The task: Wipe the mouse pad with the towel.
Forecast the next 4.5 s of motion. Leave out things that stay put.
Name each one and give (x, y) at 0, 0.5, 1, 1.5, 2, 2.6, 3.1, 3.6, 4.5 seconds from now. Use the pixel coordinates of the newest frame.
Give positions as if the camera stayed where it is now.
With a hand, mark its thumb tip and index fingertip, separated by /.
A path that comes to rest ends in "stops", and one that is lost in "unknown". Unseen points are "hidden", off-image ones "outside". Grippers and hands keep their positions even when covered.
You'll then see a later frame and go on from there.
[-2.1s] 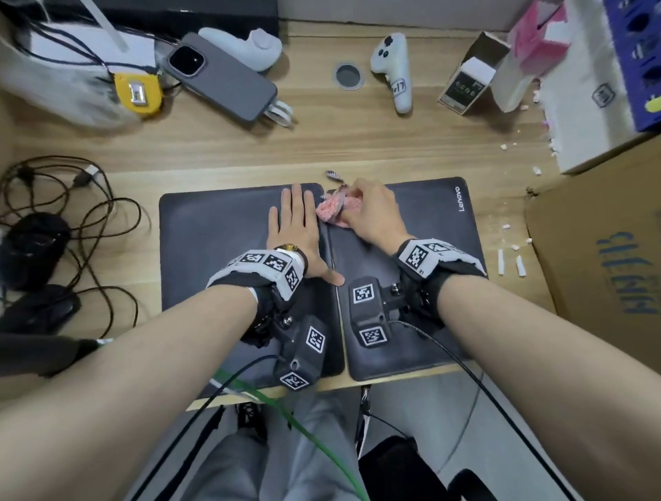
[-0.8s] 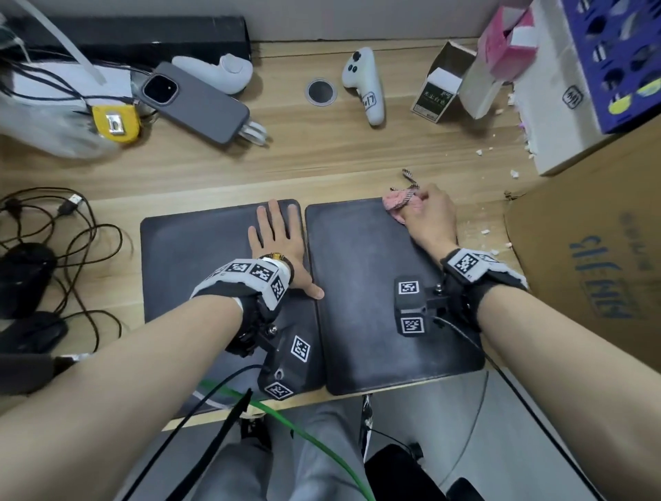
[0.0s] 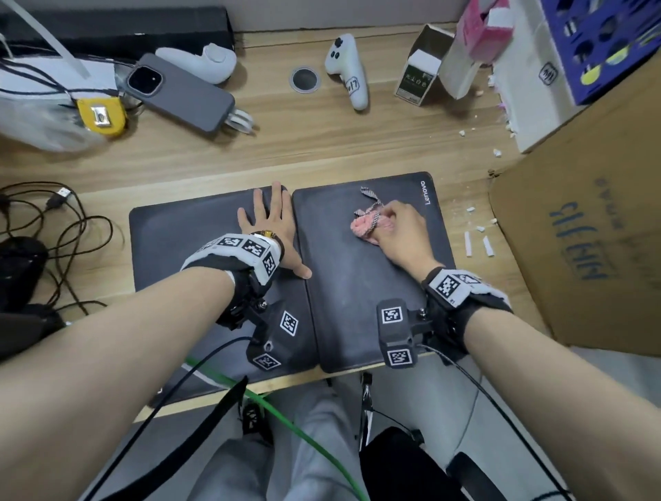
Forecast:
pink towel: (368, 224) (367, 293) (348, 213) (352, 326) (331, 238) (330, 253) (311, 219) (309, 196) (393, 221)
left hand: (310, 278)/(283, 191) (311, 277)/(297, 196) (311, 276)/(301, 201) (310, 278)/(283, 193) (312, 276)/(282, 201) (311, 259)/(281, 192) (312, 262)/(284, 183) (310, 258)/(278, 180) (308, 256)/(327, 184)
right hand: (377, 231)/(379, 217) (369, 302)/(375, 285) (355, 222)/(359, 206) (359, 336)/(361, 317) (340, 245)/(344, 229) (332, 262)/(344, 244) (318, 226)/(324, 210) (314, 202)/(318, 188) (398, 230)/(404, 216)

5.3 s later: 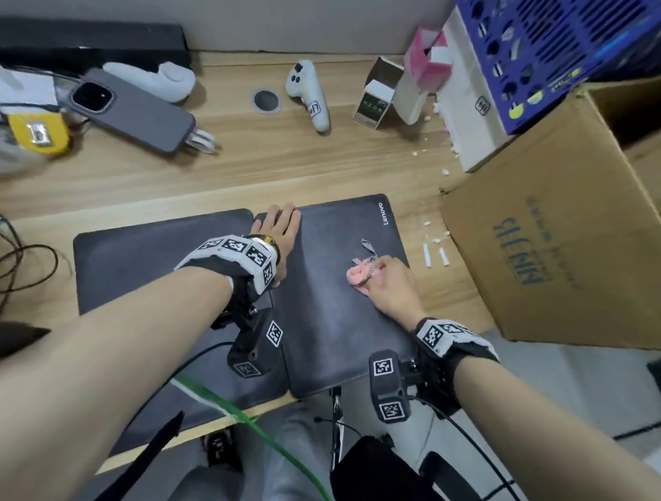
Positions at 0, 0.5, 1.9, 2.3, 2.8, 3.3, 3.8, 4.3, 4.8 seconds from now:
pink towel: (362, 273) (363, 197) (389, 327) (304, 356) (377, 340) (323, 347) (271, 247) (272, 274) (373, 304)
left hand: (273, 283)/(292, 211) (270, 282)/(293, 210) (275, 287)/(295, 237) (281, 312)/(294, 250) (284, 315)/(281, 246) (287, 316)/(233, 243) (286, 312)/(234, 237) stops
right hand: (367, 282)/(373, 271) (363, 204)/(374, 200) (389, 339)/(399, 330) (318, 361)/(317, 347) (371, 349)/(385, 341) (329, 356)/(333, 339) (279, 252)/(283, 239) (279, 280)/(284, 265) (363, 318)/(375, 312)

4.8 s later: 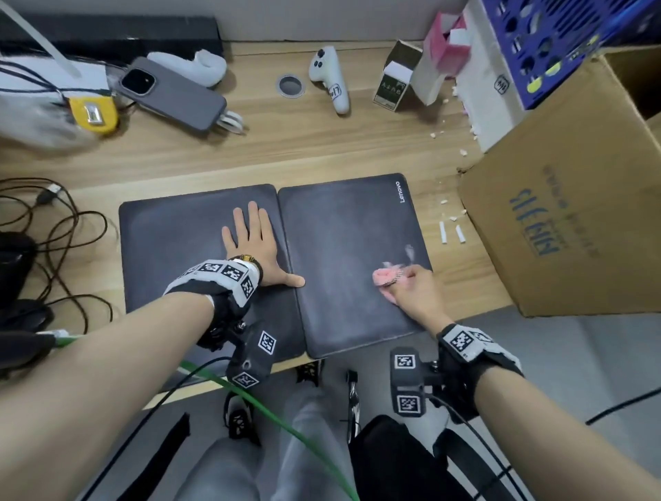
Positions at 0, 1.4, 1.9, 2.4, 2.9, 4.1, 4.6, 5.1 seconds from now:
pink towel: (388, 276) (368, 268) (407, 287) (394, 292) (372, 298) (374, 202) (399, 282) (393, 210)
left hand: (308, 282)/(261, 211) (305, 284)/(259, 207) (308, 284)/(260, 208) (308, 284)/(260, 208) (307, 283)/(262, 209) (302, 283)/(298, 200) stops
right hand: (378, 288)/(390, 283) (369, 276)/(378, 273) (404, 298)/(404, 281) (411, 293)/(407, 279) (370, 308)/(367, 300) (366, 213)/(376, 206) (405, 290)/(406, 280) (403, 216)/(400, 203)

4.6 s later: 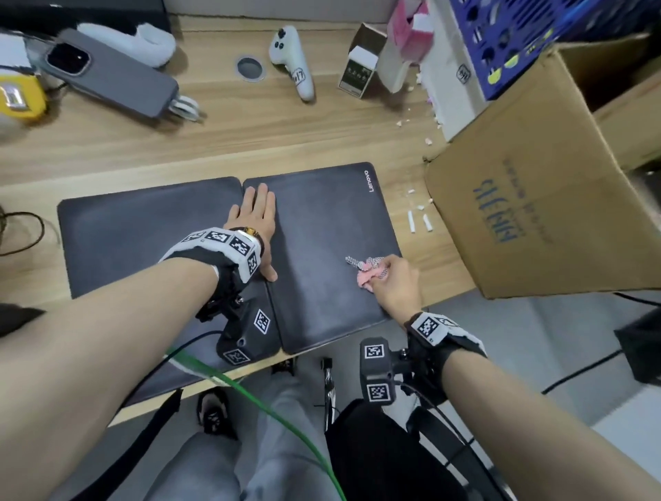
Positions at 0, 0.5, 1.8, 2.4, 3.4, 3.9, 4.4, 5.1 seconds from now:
pink towel: (371, 273) (363, 201) (279, 190) (283, 216) (310, 216) (300, 260) (309, 294) (300, 258)
left hand: (274, 281)/(267, 192) (273, 280)/(267, 192) (276, 277)/(243, 196) (276, 279)/(229, 199) (276, 278)/(218, 201) (276, 279)/(221, 202) (278, 279)/(224, 203) (277, 279)/(227, 207)
right hand: (377, 280)/(378, 270) (372, 206)/(369, 193) (286, 195)/(287, 182) (283, 222)/(288, 208) (311, 222)/(316, 209) (305, 264)/(305, 249) (307, 303)/(311, 287) (303, 259)/(304, 246)

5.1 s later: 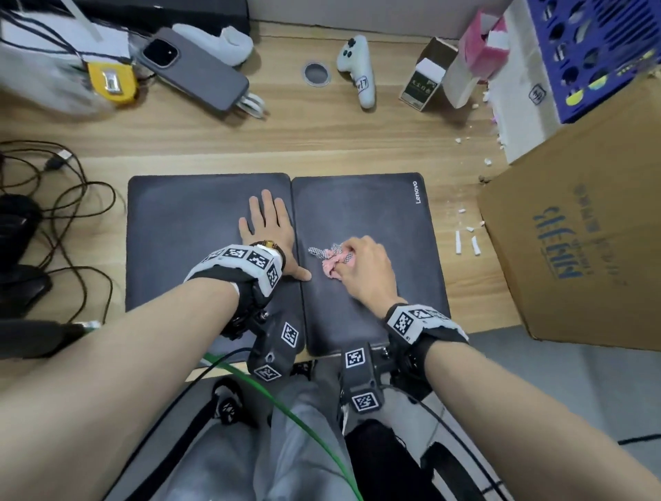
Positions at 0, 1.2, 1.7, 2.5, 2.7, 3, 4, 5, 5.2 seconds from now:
pink towel: (337, 261) (364, 314) (415, 306) (398, 214) (393, 260) (391, 215) (314, 178) (407, 180) (397, 210)
left hand: (310, 279)/(274, 201) (308, 277)/(295, 202) (308, 279)/(315, 190) (306, 279)/(314, 189) (308, 280)/(316, 188) (309, 278)/(316, 189) (297, 262)/(304, 183) (309, 279)/(303, 187) (310, 279)/(304, 187)
right hand: (339, 263)/(343, 250) (363, 324)/(373, 311) (414, 311)/(421, 299) (390, 220)/(400, 212) (392, 267)/(400, 257) (393, 219)/(398, 211) (316, 176)/(321, 179) (409, 179)/(412, 179) (400, 213)/(402, 215)

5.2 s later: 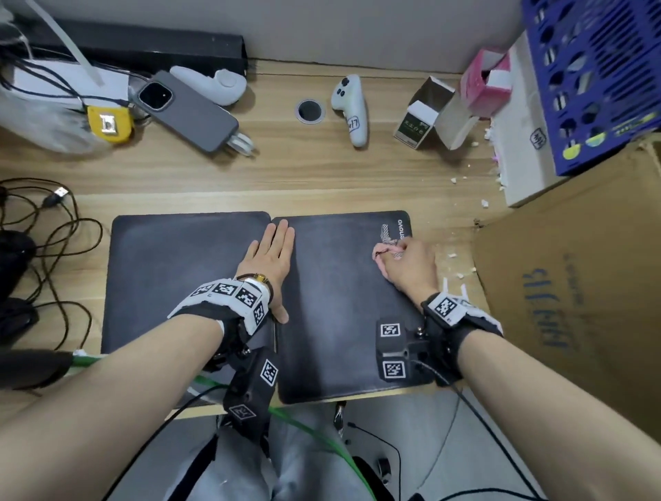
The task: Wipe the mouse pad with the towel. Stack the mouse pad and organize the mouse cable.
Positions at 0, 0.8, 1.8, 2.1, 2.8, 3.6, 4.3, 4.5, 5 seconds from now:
pink towel: (386, 250) (332, 180) (302, 179) stops
dark gray Lenovo mouse pad: (188, 302) (188, 302) (200, 311) (186, 320) (189, 340) (349, 303) (335, 297) (312, 293) (307, 293)
left hand: (287, 322)/(287, 227) (282, 306)/(288, 245) (127, 332)/(127, 344) (107, 340)/(98, 351) (104, 340)/(77, 358) (279, 302)/(273, 317) (261, 304)/(253, 294) (245, 303)/(231, 291) (228, 306)/(233, 289)
right hand: (387, 256)/(390, 257) (326, 188)/(333, 189) (270, 353)/(265, 357) (258, 358)/(253, 364) (276, 329)/(274, 332) (427, 310)/(420, 320) (399, 297)/(407, 288) (373, 299)/(375, 287) (360, 301)/(372, 290)

